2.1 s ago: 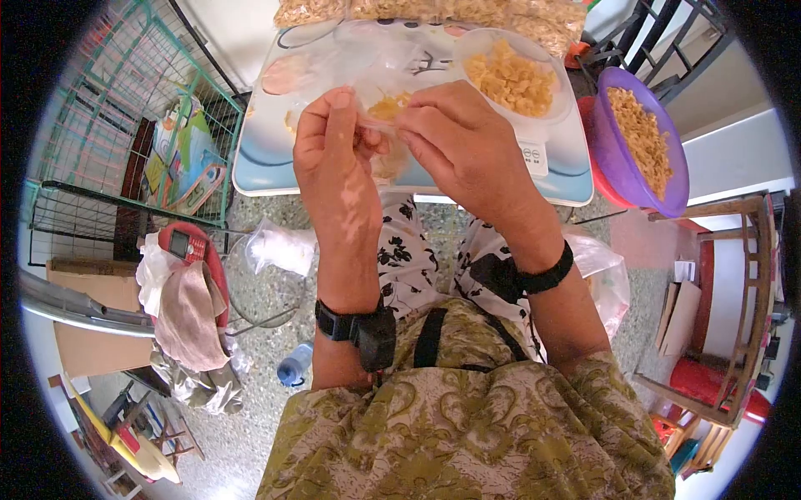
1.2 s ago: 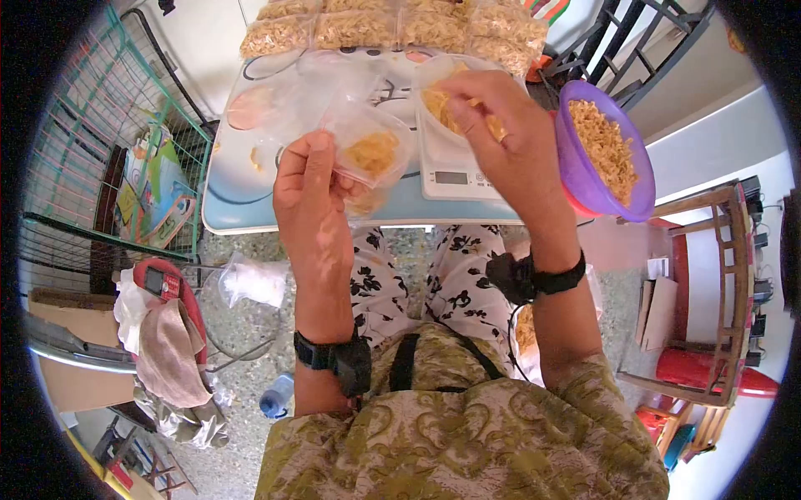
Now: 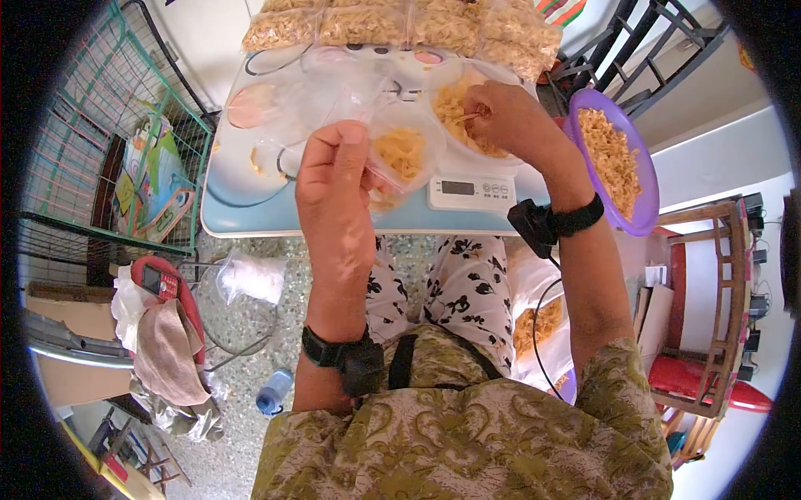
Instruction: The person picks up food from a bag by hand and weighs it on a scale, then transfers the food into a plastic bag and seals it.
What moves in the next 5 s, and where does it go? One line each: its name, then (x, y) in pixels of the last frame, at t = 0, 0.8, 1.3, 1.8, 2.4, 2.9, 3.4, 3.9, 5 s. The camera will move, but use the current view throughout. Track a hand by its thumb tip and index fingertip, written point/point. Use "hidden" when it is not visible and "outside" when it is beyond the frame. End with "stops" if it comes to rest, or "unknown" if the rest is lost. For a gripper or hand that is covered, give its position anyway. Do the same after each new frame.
clear zip bag partly filled with yellow food: (399, 155) (407, 157) (406, 157) (413, 160) (408, 163) (403, 163) (398, 171) (386, 180) (389, 163)
handful of yellow dried food strips: hidden hidden hidden (493, 101) (498, 83) (510, 65) (399, 140) hidden hidden
left hand: (351, 131)/(356, 126) (359, 131)/(367, 137) (359, 134)/(363, 134) (369, 132)/(379, 138) (365, 136)/(373, 142) (363, 142)/(366, 144) (364, 143)/(369, 145) (360, 142)/(366, 147) (344, 138)/(352, 145)
right hand: (474, 116)/(476, 107) (491, 104)/(493, 95) (479, 136)/(478, 108) (496, 100)/(495, 93) (521, 79)/(509, 68) (532, 65)/(523, 49) (426, 148)/(417, 135) (389, 174)/(393, 166) (460, 103)/(446, 85)

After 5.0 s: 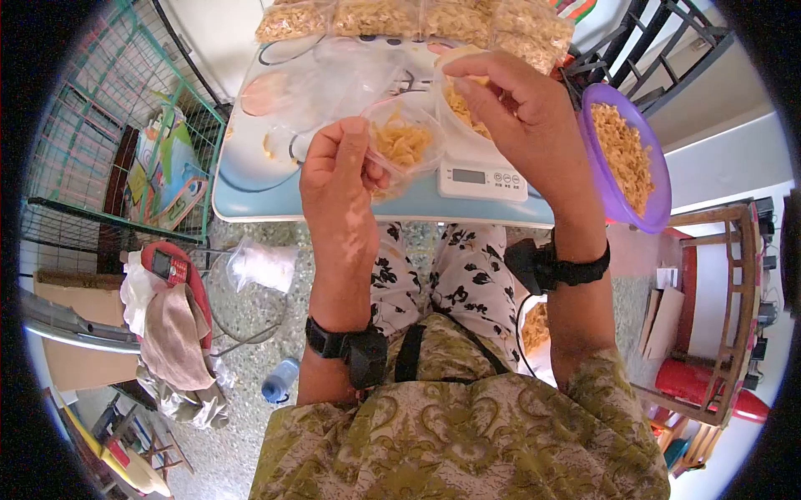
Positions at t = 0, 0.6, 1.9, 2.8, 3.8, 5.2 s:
clear zip bag partly filled with yellow food: (399, 146) (397, 150) (402, 148) (412, 148) (421, 143) (404, 150)
handful of yellow dried food strips: hidden hidden (477, 91) (484, 102) (523, 69) (413, 135)
left hand: (356, 121)/(363, 129) (352, 123)/(358, 129) (354, 123)/(362, 132) (372, 121)/(376, 128) (383, 119)/(392, 128) (367, 120)/(377, 126)
right hand: (469, 87)/(456, 70) (458, 137)/(454, 125) (489, 89)/(493, 80) (490, 108)/(497, 96) (528, 74)/(526, 68) (439, 133)/(437, 116)

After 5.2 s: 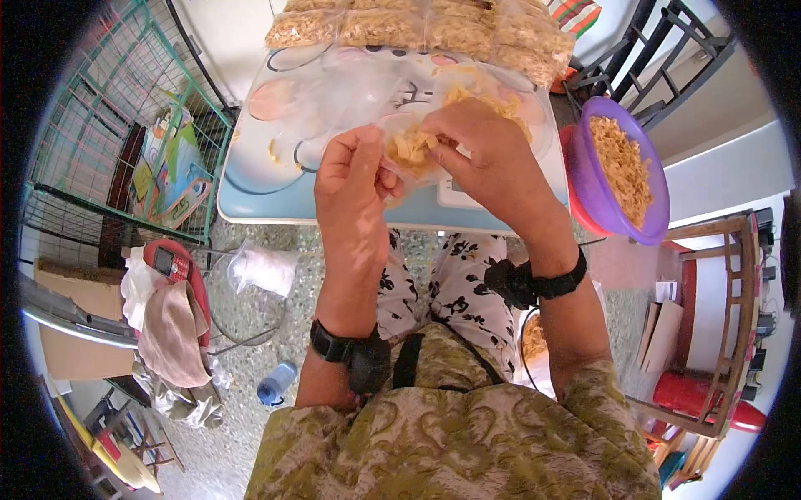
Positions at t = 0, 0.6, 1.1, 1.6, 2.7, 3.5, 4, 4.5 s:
clear zip bag partly filled with yellow food: (404, 159) (394, 167) (392, 179) (385, 177) (401, 162) stops
left hand: (370, 129)/(379, 135) (362, 133)/(368, 138) (367, 140)/(372, 139) (355, 139)/(363, 139) (357, 131)/(372, 137) (370, 132)/(375, 134) (368, 135)/(374, 136) (359, 133)/(373, 140)
right hand: (438, 143)/(436, 127) (422, 159)/(422, 140) (386, 156)/(402, 149) (390, 170)/(394, 165) (480, 105)/(481, 82) (466, 129)/(470, 109) (465, 126)/(470, 113) (467, 120)/(475, 110)

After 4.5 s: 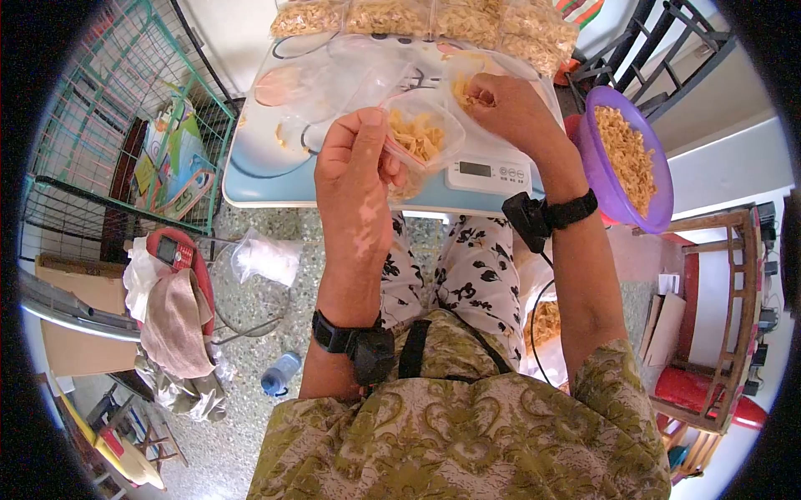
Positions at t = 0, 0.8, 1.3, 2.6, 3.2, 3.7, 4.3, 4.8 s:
handful of yellow dried food strips: (471, 94) (475, 90) (480, 91) (435, 122) (421, 133) (415, 130) (411, 128) (405, 131)
right hand: (474, 104)/(482, 95) (478, 92)/(481, 82) (478, 92)/(479, 83) (435, 127)/(427, 112) (423, 140)/(422, 134) (411, 130)/(416, 129) (419, 133)/(419, 129) (410, 134)/(422, 131)

